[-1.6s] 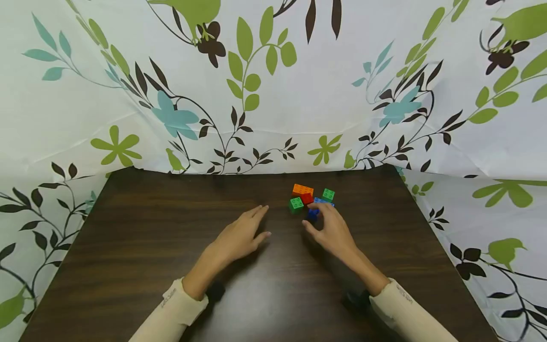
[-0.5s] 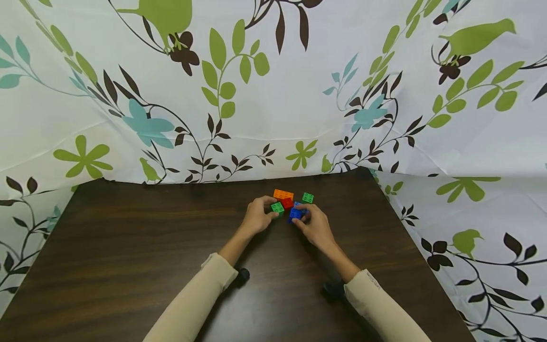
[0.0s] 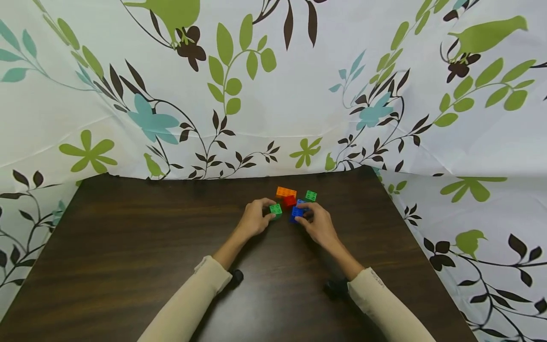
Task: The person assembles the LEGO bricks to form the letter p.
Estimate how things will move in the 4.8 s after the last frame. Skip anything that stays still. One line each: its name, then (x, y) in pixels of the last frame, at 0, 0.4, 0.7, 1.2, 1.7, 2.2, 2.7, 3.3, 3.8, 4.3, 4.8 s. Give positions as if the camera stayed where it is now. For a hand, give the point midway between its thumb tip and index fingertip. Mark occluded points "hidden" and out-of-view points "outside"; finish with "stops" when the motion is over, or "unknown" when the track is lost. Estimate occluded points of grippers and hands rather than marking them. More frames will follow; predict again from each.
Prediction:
green square LEGO brick: (275, 210) (271, 217) (267, 219) (261, 224) (258, 228) (257, 231) (258, 233) (251, 232) stops
dark blue square LEGO brick: (297, 214) (293, 214) (287, 213) (272, 213) (262, 219) (259, 220) (258, 219) (252, 217) stops
left hand: (274, 211) (268, 217) (265, 220) (258, 226) (255, 227) (251, 229) (253, 222) stops
right hand: (295, 214) (292, 213) (285, 212) (270, 214) (261, 219) (257, 221) (254, 222) (250, 220) (275, 216) (304, 208) (311, 207)

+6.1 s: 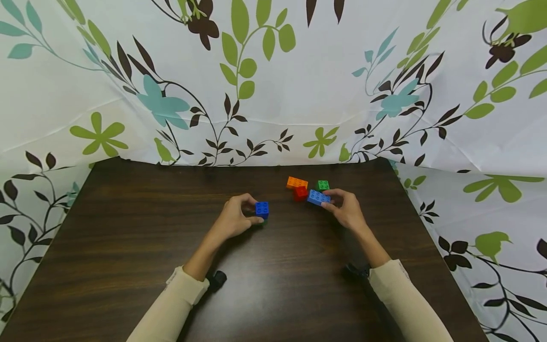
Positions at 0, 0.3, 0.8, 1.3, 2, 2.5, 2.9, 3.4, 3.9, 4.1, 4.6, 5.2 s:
light blue long LEGO brick: (319, 199) (315, 197) (301, 197) (280, 201) (269, 205) stops
left hand: (258, 216) (257, 217) (257, 217) (256, 218) (257, 218) (257, 218) (256, 218) (257, 218) (258, 216) (263, 206) stops
right hand: (324, 200) (319, 197) (305, 199) (283, 202) (269, 206) (269, 206) (268, 207) (268, 207) (289, 199) (300, 193) stops

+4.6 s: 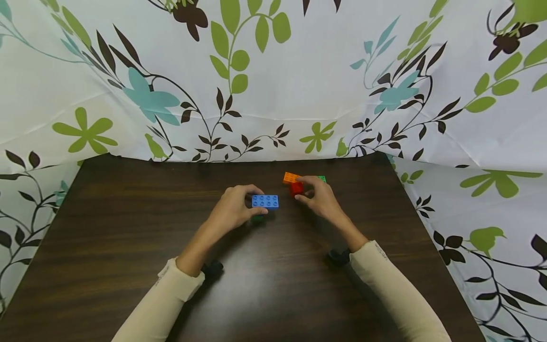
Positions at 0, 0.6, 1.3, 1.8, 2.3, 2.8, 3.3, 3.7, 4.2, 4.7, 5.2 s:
red square LEGO brick: (297, 188) (297, 187) (293, 181) (282, 182) (270, 186) (260, 193) (257, 194) (256, 195) (260, 197) stops
right hand: (295, 189) (296, 190) (292, 184) (281, 183) (267, 188) (257, 196) (255, 199) (253, 200) (266, 191) (297, 185) (315, 178)

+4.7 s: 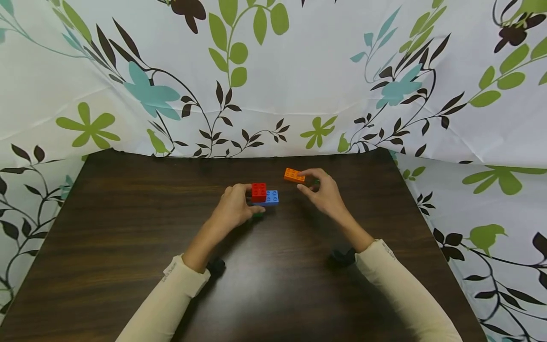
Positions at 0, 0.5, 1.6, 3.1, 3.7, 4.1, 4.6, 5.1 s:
green square LEGO brick: (320, 178) (320, 178) (311, 179) (282, 186) (278, 190) stops
right hand: (297, 181) (316, 175) (308, 175) (278, 184) (275, 188) (272, 190) (273, 191) (286, 192)

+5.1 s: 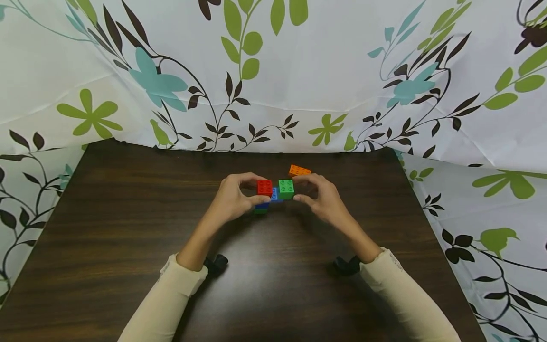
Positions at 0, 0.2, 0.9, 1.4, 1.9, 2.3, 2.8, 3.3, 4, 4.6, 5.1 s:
right hand: (292, 189) (295, 187) (300, 180) (303, 175) (305, 173) (305, 174) (304, 174) (305, 174) (304, 173) (307, 173) (310, 172)

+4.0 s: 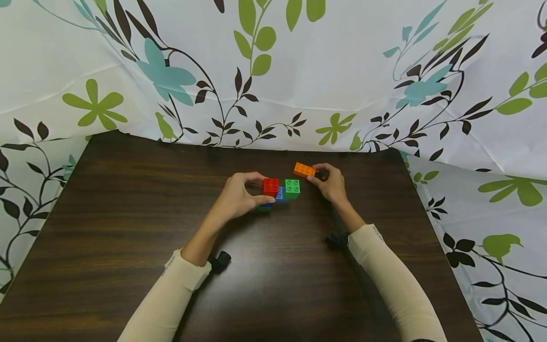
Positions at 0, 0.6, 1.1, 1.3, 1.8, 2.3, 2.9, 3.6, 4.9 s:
orange long LEGO brick: (304, 171) (306, 171) (309, 170) (310, 170) (311, 169) (308, 167) (306, 165) (303, 166) (291, 167)
right hand: (310, 172) (312, 172) (315, 171) (316, 170) (317, 170) (315, 169) (313, 166) (310, 166) (299, 167)

